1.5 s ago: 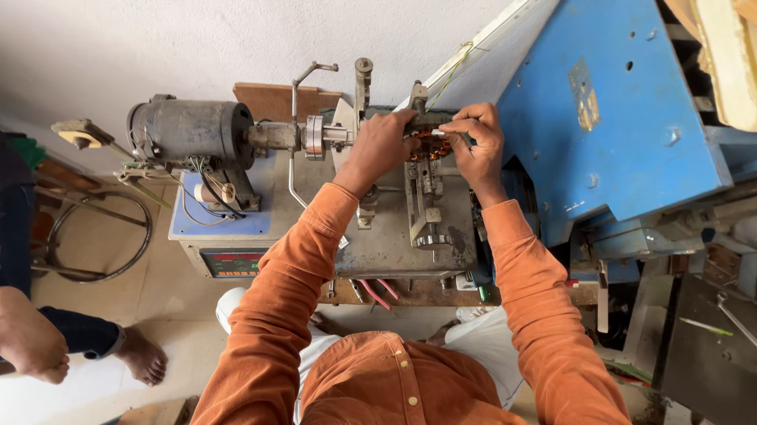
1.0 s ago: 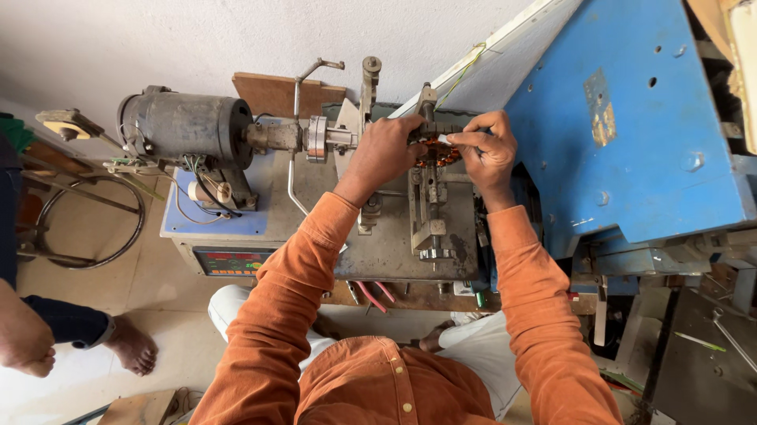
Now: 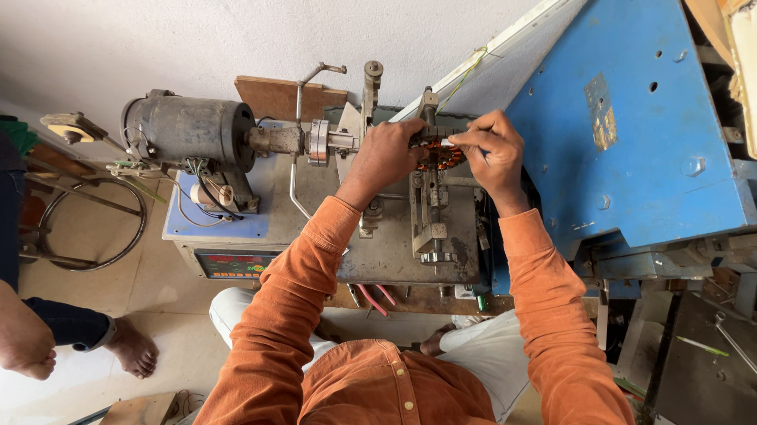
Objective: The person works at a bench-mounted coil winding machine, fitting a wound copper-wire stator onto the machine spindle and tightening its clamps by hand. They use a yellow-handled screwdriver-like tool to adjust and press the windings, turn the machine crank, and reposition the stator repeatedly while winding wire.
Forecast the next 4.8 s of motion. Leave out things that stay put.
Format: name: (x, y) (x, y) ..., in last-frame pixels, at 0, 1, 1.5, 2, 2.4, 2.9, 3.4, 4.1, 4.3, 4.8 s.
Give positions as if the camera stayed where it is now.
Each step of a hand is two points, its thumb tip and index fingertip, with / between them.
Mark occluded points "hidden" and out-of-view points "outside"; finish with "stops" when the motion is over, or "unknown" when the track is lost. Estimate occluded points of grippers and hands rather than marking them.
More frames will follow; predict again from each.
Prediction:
yellow-handled screwdriver: hidden hidden hidden hidden hidden (536, 164) (484, 127) (473, 120) stops
small white insulation strip: (447, 143) (446, 145) (464, 152) (446, 247) stops
right hand: (453, 136)/(452, 137) (450, 143)/(449, 138) (469, 152)/(472, 149) (451, 242)/(456, 248) (423, 265)/(434, 265) (491, 163)/(496, 162) (452, 133)/(457, 130) (446, 129)/(457, 128) stops

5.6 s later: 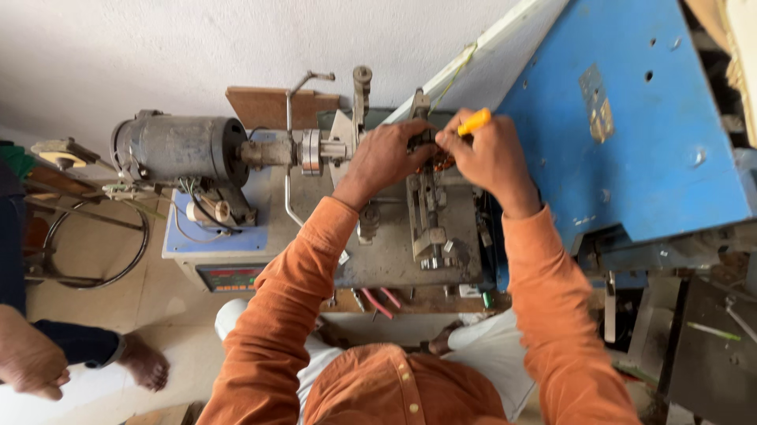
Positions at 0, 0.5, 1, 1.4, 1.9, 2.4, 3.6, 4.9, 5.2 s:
yellow-handled screwdriver: (466, 128) (483, 158) (478, 167) (475, 174) (462, 225) (454, 222) stops
small white insulation strip: (448, 247) (448, 247) (448, 247) (448, 247) (448, 247) (443, 249) (440, 150) stops
left hand: (433, 148)/(429, 128) (433, 154)/(433, 134) (421, 147)/(422, 129) (423, 150)/(423, 128) (418, 146)/(420, 126) (417, 147)/(419, 124) (430, 152)/(432, 132) (434, 154)/(437, 137) (438, 153)/(441, 135)
right hand: (436, 134)/(452, 136) (447, 157)/(456, 156) (442, 154)/(450, 152) (443, 158)/(452, 155) (453, 242)/(463, 243) (436, 248)/(442, 242) (452, 153)/(452, 153) stops

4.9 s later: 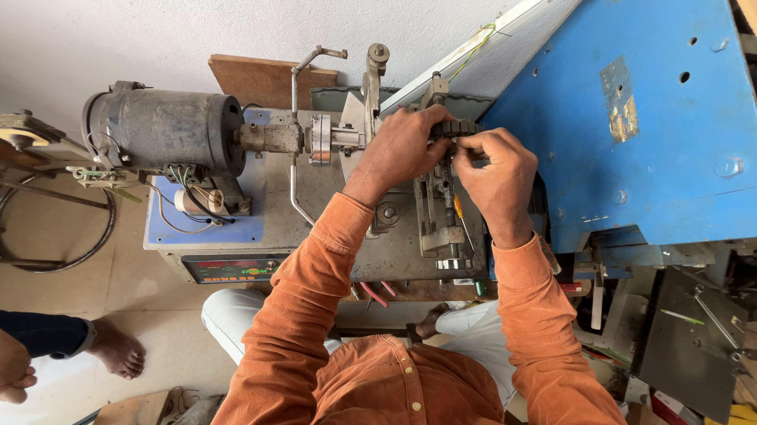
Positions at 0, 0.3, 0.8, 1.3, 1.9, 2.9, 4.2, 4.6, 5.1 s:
yellow-handled screwdriver: (461, 215) (461, 215) (461, 215) (461, 215) (461, 215) (461, 215) (487, 119) (467, 107) (477, 129)
small white insulation strip: (454, 141) (455, 140) (449, 138) (444, 136) (436, 135) hidden hidden hidden hidden
left hand: (441, 142)/(446, 124) (446, 141)/(449, 122) (447, 137)/(450, 123) (433, 143)/(433, 117) (426, 144)/(433, 119) (417, 140)/(423, 117) (425, 140)/(435, 112) (430, 139)/(439, 116) (438, 140)/(442, 117)
right hand: (459, 144)/(463, 141) (462, 145)/(466, 142) (460, 148)/(461, 144) (460, 140)/(473, 106) (440, 137)/(450, 113) (463, 136)/(467, 116) (460, 126)/(472, 117) (444, 119)/(462, 104) (452, 130)/(460, 121)

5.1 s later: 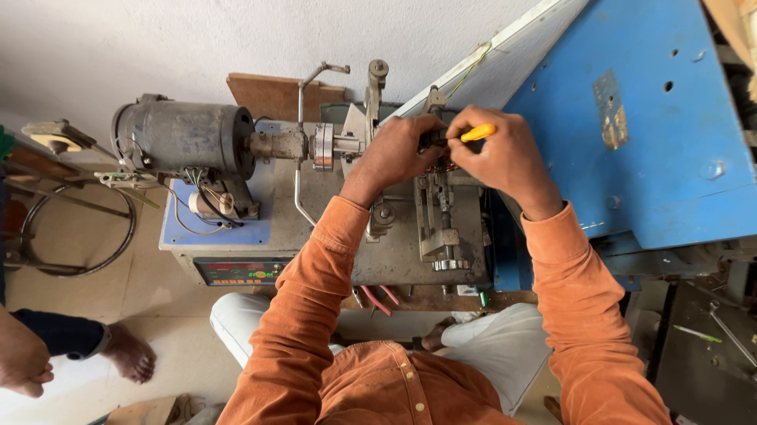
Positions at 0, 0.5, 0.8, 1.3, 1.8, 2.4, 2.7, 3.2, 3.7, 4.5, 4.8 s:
yellow-handled screwdriver: (470, 136) (486, 154) (502, 148) (483, 184) (480, 190) (463, 227) (450, 223) stops
left hand: (439, 150)/(442, 129) (436, 158)/(440, 132) (433, 155)/(439, 131) (433, 158)/(442, 133) (426, 148)/(436, 127) (432, 144)/(440, 121) (437, 142)/(446, 119) (440, 138)/(449, 114) (433, 141)/(442, 119) (422, 144)/(432, 121) (421, 137)/(435, 111)
right hand: (450, 140)/(458, 131) (460, 154)/(466, 152) (475, 148)/(478, 144) (458, 175)/(470, 172) (455, 174)/(462, 173) (439, 237)/(451, 218) (413, 297)/(419, 290) (324, 283)/(335, 253) (342, 293)/(361, 233) (379, 290)/(371, 265) (407, 331)/(403, 320)

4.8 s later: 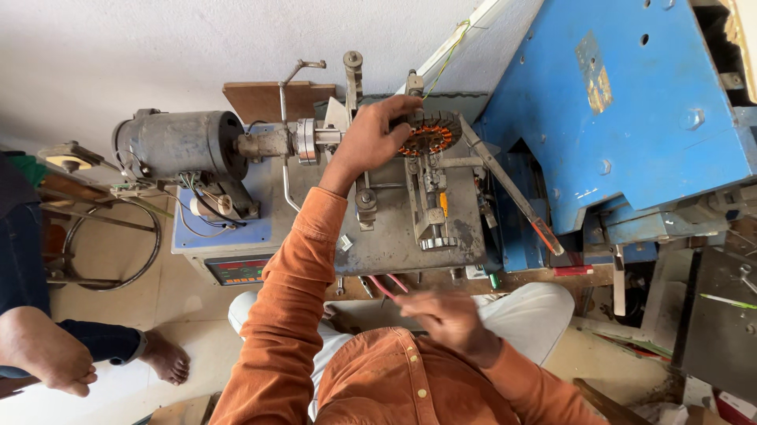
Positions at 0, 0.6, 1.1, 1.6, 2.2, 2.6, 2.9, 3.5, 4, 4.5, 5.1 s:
copper-wound stator: (426, 133) (423, 133) (423, 133) (423, 133) (428, 135) (430, 132) (430, 130) (434, 132) (438, 131) (443, 132) (435, 129)
small white insulation strip: hidden (439, 288) (433, 287) (441, 279) (444, 130) (444, 137) (444, 140) (440, 137) stops
left hand: (409, 123)/(420, 96) (434, 292)/(436, 277) (430, 293)/(426, 285) (435, 279)/(433, 274) (422, 131)/(422, 104) (429, 140)/(425, 118) (431, 139)/(428, 118) (435, 143)/(429, 123) (439, 142)/(432, 123) (445, 139)/(440, 119) (435, 135)/(433, 119)
right hand: (411, 315)/(407, 304) (441, 289)/(441, 285) (438, 285)/(440, 282) (447, 282)/(451, 280) (447, 129)/(453, 129) (447, 135)/(454, 141) (448, 138)/(455, 142) (443, 138)/(446, 138) (446, 140)/(447, 139) (456, 141)/(455, 138) (447, 137)/(444, 130)

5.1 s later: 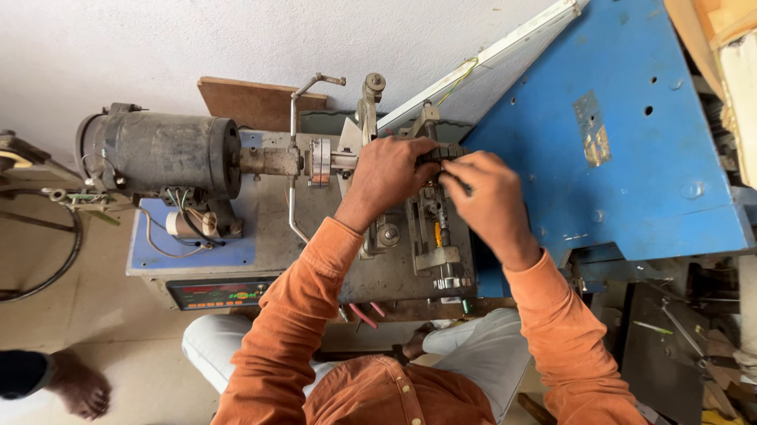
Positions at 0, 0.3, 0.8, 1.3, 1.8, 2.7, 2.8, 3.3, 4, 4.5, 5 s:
yellow-handled screwdriver: (439, 238) (439, 238) (439, 238) (439, 238) (439, 238) (425, 228) (428, 234) (463, 156) (465, 180) (480, 165) (470, 189)
left hand: (435, 165)/(434, 148) (435, 172)/(428, 145) (427, 169)/(421, 144) (420, 165)/(425, 140) (419, 166)/(422, 139) (414, 157)/(412, 135) (413, 157)/(412, 134) (414, 158)/(413, 135) (412, 168)/(413, 141) (414, 161)/(416, 134) (419, 165)/(422, 141)
right hand: (450, 170)/(450, 163) (445, 168)/(454, 140) (438, 162)/(448, 140) (437, 158)/(447, 139) (434, 157)/(444, 140) (419, 242)/(429, 239) (421, 244)/(431, 246) (444, 153)/(455, 149) (445, 169)/(455, 171) (462, 159)/(471, 158) (452, 173)/(465, 177)

